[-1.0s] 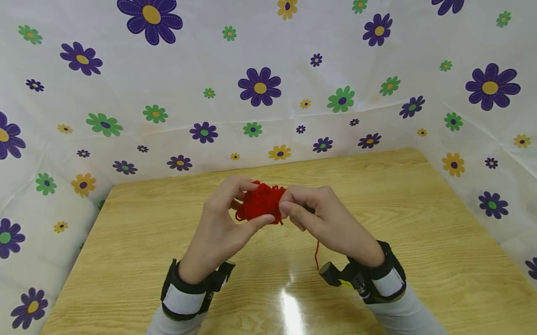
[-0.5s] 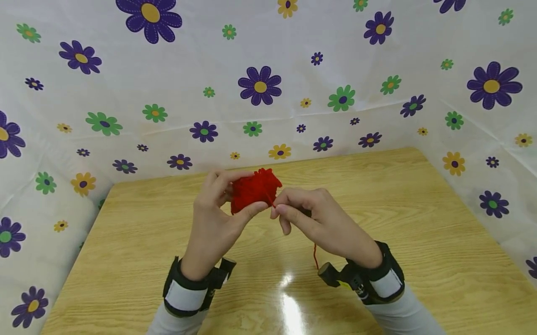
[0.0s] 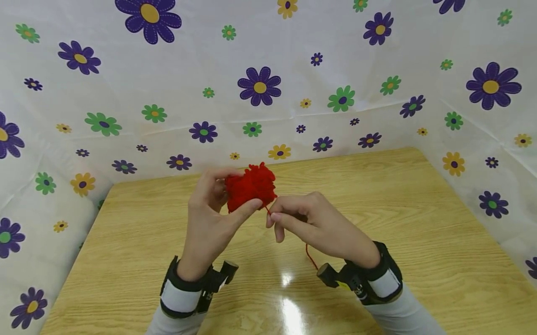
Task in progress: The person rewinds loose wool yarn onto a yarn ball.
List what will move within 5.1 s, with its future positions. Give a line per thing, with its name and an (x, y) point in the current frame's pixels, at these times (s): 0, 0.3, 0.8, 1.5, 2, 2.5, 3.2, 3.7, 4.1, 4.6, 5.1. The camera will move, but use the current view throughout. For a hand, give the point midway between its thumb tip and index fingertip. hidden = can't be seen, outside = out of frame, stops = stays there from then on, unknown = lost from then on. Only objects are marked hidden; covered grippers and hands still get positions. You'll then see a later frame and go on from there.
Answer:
red yarn ball: (250, 189) (250, 189) (263, 212) (265, 225) (264, 236) (262, 238) (254, 218) (250, 210) (250, 205) (248, 202) (243, 200)
left hand: (244, 186) (241, 187) (254, 203) (260, 214) (261, 227) (264, 232) (254, 215) (251, 203) (253, 201) (249, 198) (236, 191)
right hand: (262, 219) (261, 223) (274, 221) (267, 218) (271, 219) (270, 216) (268, 206) (266, 203) (263, 211) (259, 216) (258, 221)

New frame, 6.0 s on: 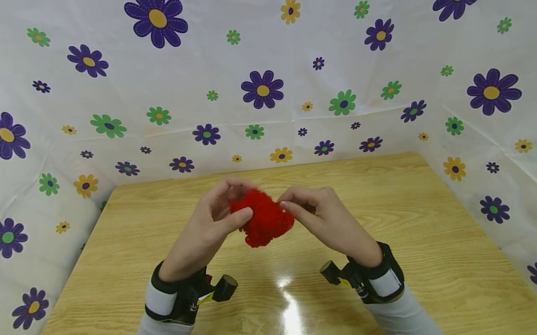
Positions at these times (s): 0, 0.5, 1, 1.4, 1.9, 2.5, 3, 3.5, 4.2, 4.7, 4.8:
red yarn ball: (262, 217) (254, 205) (249, 193) (248, 191) (252, 191) (255, 193) (262, 213) (272, 233) (270, 232) (262, 216) (261, 214)
left hand: (249, 195) (242, 192) (238, 186) (236, 185) (244, 185) (252, 190) (262, 205) (268, 224) (257, 218) (244, 205) (243, 202)
right hand: (269, 205) (269, 208) (260, 222) (257, 228) (252, 237) (262, 226) (272, 210) (274, 206) (269, 205) stops

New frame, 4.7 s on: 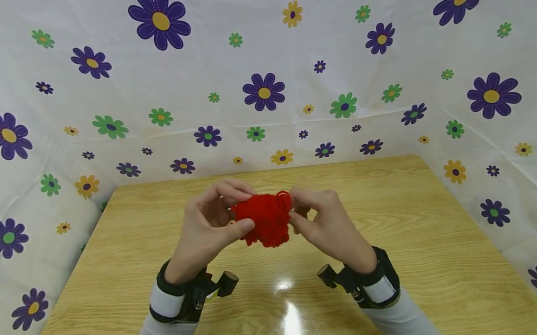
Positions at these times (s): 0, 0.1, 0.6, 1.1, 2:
red yarn ball: (263, 218) (263, 215) (261, 198) (272, 203) hidden
left hand: (246, 207) (245, 203) (243, 194) (256, 204) unknown
right hand: (274, 209) (271, 210) (265, 210) (262, 202) unknown

